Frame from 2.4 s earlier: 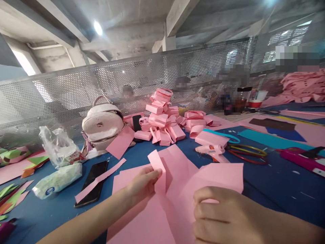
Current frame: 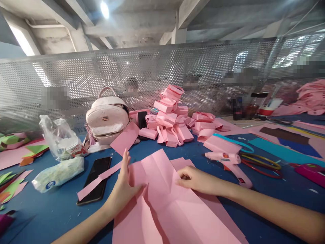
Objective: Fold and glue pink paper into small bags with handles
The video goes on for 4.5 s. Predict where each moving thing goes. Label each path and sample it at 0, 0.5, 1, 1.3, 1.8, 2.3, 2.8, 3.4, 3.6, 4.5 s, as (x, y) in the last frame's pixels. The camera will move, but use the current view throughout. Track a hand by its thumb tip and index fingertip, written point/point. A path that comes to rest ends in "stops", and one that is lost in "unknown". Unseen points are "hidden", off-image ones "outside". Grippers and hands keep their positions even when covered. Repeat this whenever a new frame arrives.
creased pink paper sheet: (170, 207) (172, 191) (169, 187) (172, 188) (170, 187) (170, 188) (170, 188) (168, 189) (167, 189) (165, 182)
left hand: (144, 179)/(131, 151) (141, 189)/(167, 184) (149, 181)/(171, 182) (148, 182)/(171, 184) (149, 179)/(170, 183) (148, 180)/(170, 183) (150, 180)/(169, 186) (150, 179)/(168, 185) (150, 180)/(168, 185) (145, 166)/(142, 144)
right hand: (175, 182)/(188, 184) (174, 175)/(189, 184) (178, 181)/(193, 184) (179, 181)/(194, 179) (177, 179)/(190, 187) (177, 179)/(183, 186) (176, 179)/(185, 186) (172, 174)/(184, 181) (170, 171)/(184, 175) (174, 163)/(168, 155)

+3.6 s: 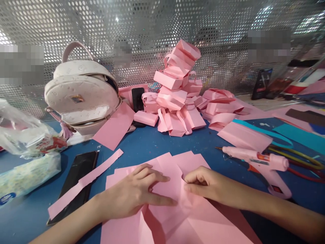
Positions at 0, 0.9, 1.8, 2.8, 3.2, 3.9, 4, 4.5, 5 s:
creased pink paper sheet: (175, 211) (173, 202) (168, 190) (166, 193) (169, 197) (169, 204) (169, 204) (167, 199) (167, 196)
left hand: (149, 191)/(176, 203) (141, 171)/(137, 142) (143, 167)/(145, 159) (147, 176)/(150, 172) (149, 178)/(155, 173) (154, 183)/(159, 179) (153, 182)/(158, 178) (150, 180)/(153, 172) (142, 170)/(145, 164)
right hand: (180, 186)/(201, 189) (185, 171)/(175, 154) (191, 177)/(181, 154) (191, 184)/(184, 186) (195, 191)/(180, 189) (187, 187)/(183, 192) (188, 186)/(180, 191) (181, 193)/(178, 197) (184, 186)/(178, 182)

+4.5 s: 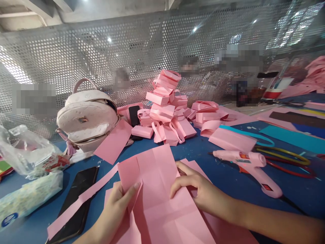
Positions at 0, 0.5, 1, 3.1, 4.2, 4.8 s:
left hand: (142, 183)/(147, 178) (135, 174)/(139, 171) (136, 177)/(141, 174) (143, 185)/(146, 182) (144, 184)/(147, 188) (145, 187)/(149, 188)
right hand: (174, 196)/(171, 200) (175, 188)/(170, 185) (175, 189)/(170, 193) (175, 190)/(180, 192) (172, 194)/(173, 194) (170, 196)/(189, 198)

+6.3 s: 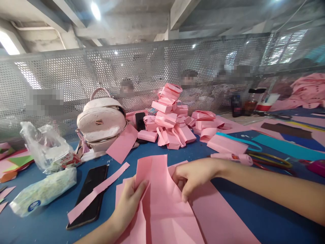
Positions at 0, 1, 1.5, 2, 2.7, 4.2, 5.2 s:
creased pink paper sheet: (164, 207) (157, 200) (154, 204) (155, 199) (164, 201) (164, 207) (137, 236)
left hand: (151, 178)/(155, 181) (136, 169)/(134, 181) (136, 168)/(129, 184) (141, 170)/(137, 185) (152, 181)/(152, 196) (158, 181)/(153, 176) (156, 201)/(154, 197)
right hand: (182, 209)/(186, 198) (164, 182)/(159, 167) (157, 182)/(157, 172) (159, 181)/(155, 176) (166, 185)/(162, 187) (161, 186)/(163, 184) (163, 228)/(165, 231)

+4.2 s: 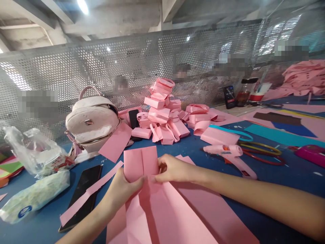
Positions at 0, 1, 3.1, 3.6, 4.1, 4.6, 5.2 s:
creased pink paper sheet: (155, 202) (126, 233) (162, 175) (158, 175) (169, 174) (162, 164) (152, 158)
left hand: (148, 177)/(145, 172) (147, 197)/(145, 193) unknown
right hand: (152, 182)/(154, 179) (152, 223)/(155, 226) (173, 198)/(164, 198) (169, 200)/(167, 201) (168, 201)/(164, 200) (169, 203)/(165, 197) (157, 180)/(154, 186)

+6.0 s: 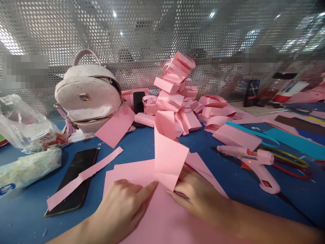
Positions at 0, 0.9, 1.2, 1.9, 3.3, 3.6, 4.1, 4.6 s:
creased pink paper sheet: (169, 155) (172, 157) (175, 156) (150, 160) (154, 174) (153, 183) (150, 187) (157, 208)
left hand: (143, 195)/(157, 182) (144, 198)/(157, 182) (145, 199)/(160, 185) (159, 195)/(154, 195) (146, 204)/(161, 179) (144, 203)/(157, 183) unknown
right hand: (167, 187)/(162, 192) (171, 187)/(166, 194) (173, 187)/(170, 196) (169, 193)/(174, 204) (160, 192)/(164, 196) (161, 191)/(165, 194) (166, 202)/(169, 202) (177, 226)/(179, 221)

